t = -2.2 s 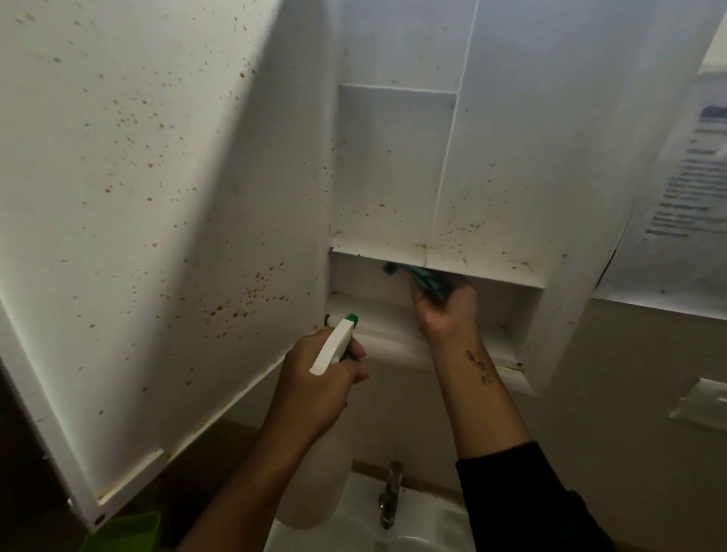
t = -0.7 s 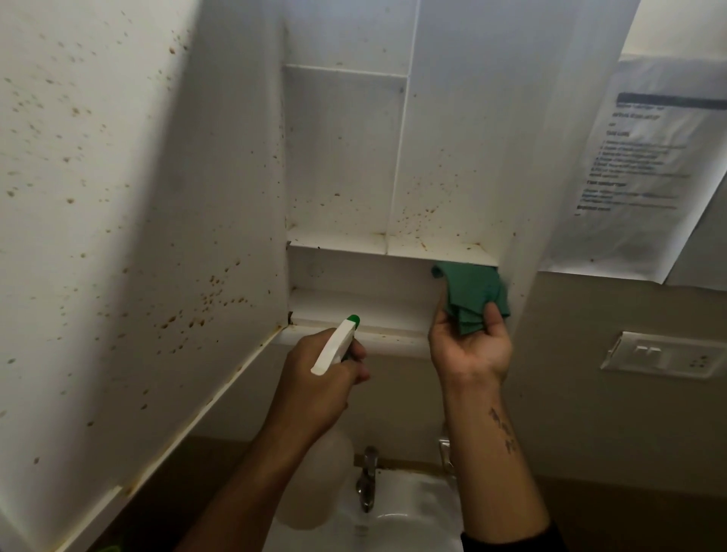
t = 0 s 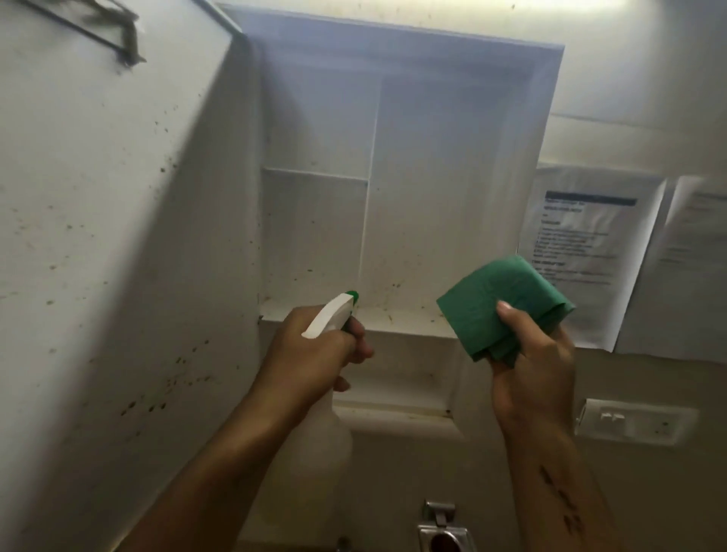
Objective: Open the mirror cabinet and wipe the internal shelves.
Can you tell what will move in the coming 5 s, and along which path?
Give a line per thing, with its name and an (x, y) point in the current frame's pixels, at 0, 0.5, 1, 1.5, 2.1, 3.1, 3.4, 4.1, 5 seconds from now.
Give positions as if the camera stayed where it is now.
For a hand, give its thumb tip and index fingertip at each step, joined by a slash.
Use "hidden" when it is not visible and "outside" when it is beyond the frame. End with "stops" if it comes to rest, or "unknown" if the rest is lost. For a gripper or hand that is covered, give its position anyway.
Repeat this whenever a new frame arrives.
translucent spray bottle with green nozzle: (315, 436) (326, 372) (359, 405) (314, 417) (280, 413) (311, 427) (316, 432) (301, 442) (274, 441)
green cleaning cloth: (500, 304) (534, 271) (527, 257) (517, 238) (379, 271) (412, 295) (406, 315) (389, 319) (410, 316)
left hand: (346, 344)/(365, 336) (366, 284)/(377, 298) (431, 321)/(425, 332) (373, 319)/(371, 346) (322, 311)/(335, 300) (348, 335)/(365, 329) (352, 342)/(367, 333) (334, 349)/(349, 339) (306, 342)/(322, 336)
right hand: (501, 305)/(511, 287) (531, 269)/(551, 242) (532, 260)/(545, 228) (522, 235)/(545, 206) (367, 289)/(369, 269) (426, 293)/(426, 286) (410, 314)/(418, 302) (406, 309)/(383, 311) (413, 299)/(398, 297)

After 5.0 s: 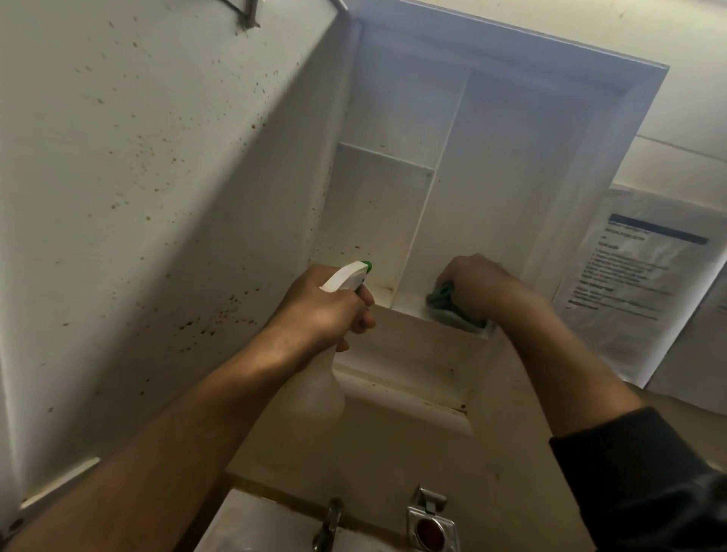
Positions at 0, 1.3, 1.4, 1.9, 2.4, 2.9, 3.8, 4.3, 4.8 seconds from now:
translucent spray bottle with green nozzle: (312, 387) (346, 382) (345, 384) (370, 335) (409, 227) (449, 238) (387, 244) (394, 250) (395, 261)
green cleaning cloth: (448, 307) (445, 309) (446, 311) (492, 254) (613, 119) (618, 129) (523, 120) (462, 180) (479, 136)
left hand: (355, 307)/(369, 305) (384, 308)/(401, 303) (383, 309)/(400, 304) (412, 263)/(427, 250) (451, 145)/(462, 140) (498, 163)/(510, 169) (423, 176)/(438, 176) (433, 186)/(452, 183) (434, 200)/(444, 191)
right hand: (454, 291)/(439, 287) (451, 306)/(458, 307) (450, 307)/(456, 306) (508, 259)/(490, 232) (643, 119)/(655, 80) (638, 126)/(669, 83) (539, 134)/(529, 139) (441, 196)/(436, 177) (480, 152)/(471, 143)

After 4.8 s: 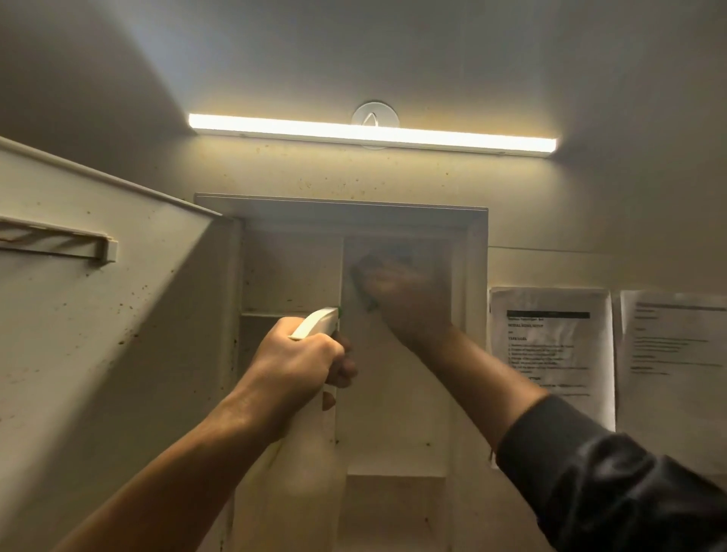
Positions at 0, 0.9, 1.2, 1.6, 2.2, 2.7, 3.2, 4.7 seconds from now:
translucent spray bottle with green nozzle: (307, 438) (298, 450) (295, 465) (291, 469) (325, 453) (379, 403) (375, 431) (315, 440)
green cleaning cloth: (369, 279) (399, 385) (387, 408) (361, 418) (456, 284) (504, 238) (491, 240) (432, 385)
left hand: (331, 362)/(343, 347) (327, 363)/(338, 346) (324, 375)/(339, 364) (322, 373)/(335, 361) (352, 367)/(372, 353) (396, 341)/(414, 322) (401, 368)/(417, 354) (343, 366)/(359, 354)
right hand: (374, 292)/(366, 285) (387, 406)/(398, 376) (397, 427)/(384, 404) (346, 435)/(347, 426) (461, 278)/(458, 261) (505, 231)/(511, 212) (490, 234)/(489, 212) (404, 411)/(413, 410)

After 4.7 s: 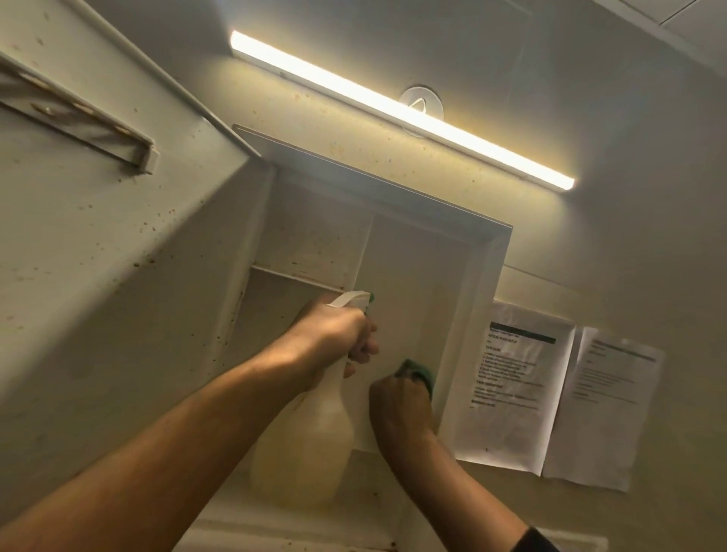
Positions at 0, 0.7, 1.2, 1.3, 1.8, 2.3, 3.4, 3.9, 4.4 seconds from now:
translucent spray bottle with green nozzle: (320, 407) (312, 427) (330, 384) (337, 376) (331, 403) (318, 366) (283, 419) (259, 494) (218, 520)
green cleaning cloth: (416, 374) (378, 392) (419, 303) (418, 299) (412, 300) (409, 248) (347, 334) (330, 408) (321, 411)
left hand: (360, 342)/(378, 334) (371, 343)/(366, 324) (388, 294)/(379, 303) (396, 291)/(386, 301) (386, 315)/(378, 319) (367, 284)/(370, 298) (336, 316)/(340, 324) (308, 386)/(306, 369) (267, 397)/(282, 393)
right hand: (386, 394)/(392, 394) (379, 365)/(384, 372) (435, 296)/(421, 295) (435, 293)/(422, 290) (431, 297)/(420, 293) (414, 258)/(407, 254) (348, 342)/(348, 312) (337, 425)/(319, 412) (327, 425)/(324, 417)

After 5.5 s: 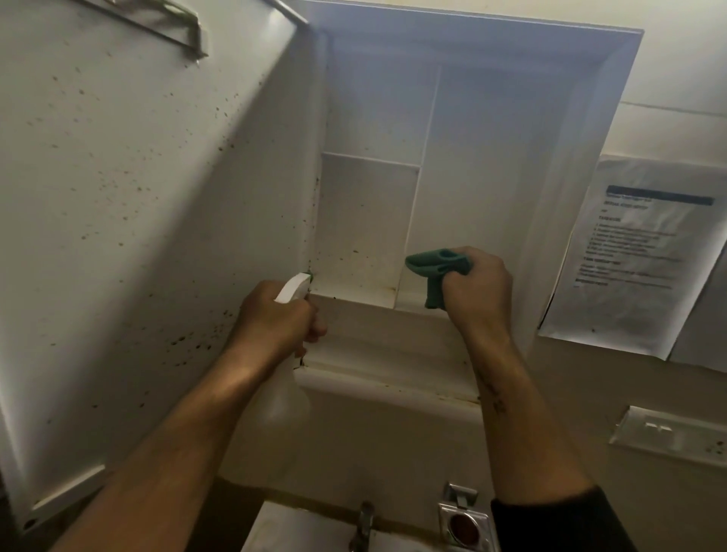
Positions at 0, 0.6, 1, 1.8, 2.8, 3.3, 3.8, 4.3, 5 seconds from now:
translucent spray bottle with green nozzle: (273, 393) (289, 393) (262, 390) (259, 385) (249, 391) (245, 394) (256, 387) (259, 392) (274, 390)
green cleaning cloth: (437, 270) (434, 237) (345, 295) (316, 275) (344, 294) (322, 280) (354, 258) (333, 292) (373, 269)
left hand: (304, 315)/(316, 315) (324, 312)/(333, 318) (296, 309)/(308, 310) (287, 301)/(301, 302) (276, 306)/(292, 304) (273, 315)/(287, 309) (283, 305)/(298, 300) (288, 311)/(302, 308) (300, 304)/(317, 303)
right hand: (454, 275)/(437, 255) (447, 230)/(448, 210) (355, 290)/(363, 287) (325, 271)/(329, 268) (358, 298)/(362, 283) (330, 284)/(318, 277) (366, 268)/(368, 256) (333, 287)/(344, 282) (375, 282)/(359, 260)

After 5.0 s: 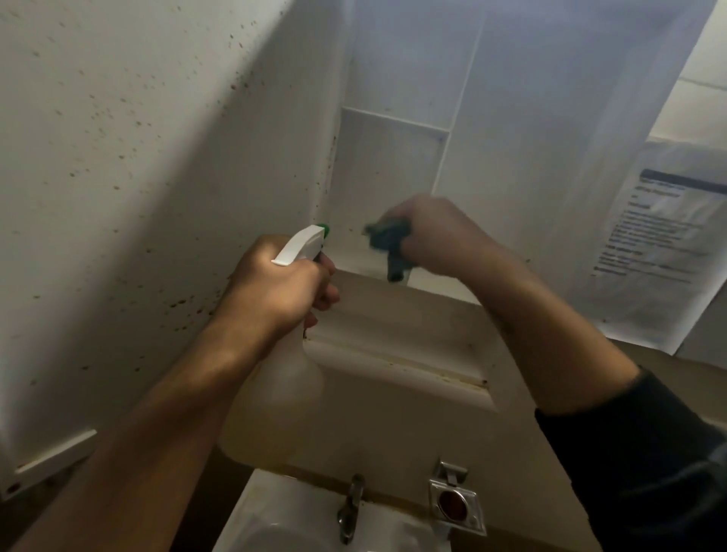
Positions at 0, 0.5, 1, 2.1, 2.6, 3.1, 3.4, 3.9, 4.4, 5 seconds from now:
translucent spray bottle with green nozzle: (282, 362) (280, 357) (283, 337) (290, 311) (229, 348) (236, 327) (255, 329) (252, 334) (252, 339) (240, 348)
green cleaning cloth: (390, 241) (357, 265) (378, 263) (419, 140) (372, 134) (338, 224) (333, 247) (363, 177) (340, 250) (342, 158)
left hand: (314, 272)/(333, 272) (314, 272)/(332, 270) (314, 250)/(330, 245) (319, 226)/(334, 225) (271, 262)/(288, 249) (274, 244)/(291, 233) (283, 247)/(303, 236) (288, 250)/(305, 241) (284, 255)/(301, 244) (275, 253)/(291, 243)
right hand: (392, 255)/(375, 231) (362, 258)/(373, 247) (377, 255)/(385, 251) (430, 132)/(435, 136) (382, 155)/(374, 158) (340, 232)/(330, 222) (337, 248)/(340, 241) (364, 200)/(362, 194) (355, 254)/(346, 244) (360, 164)/(355, 168)

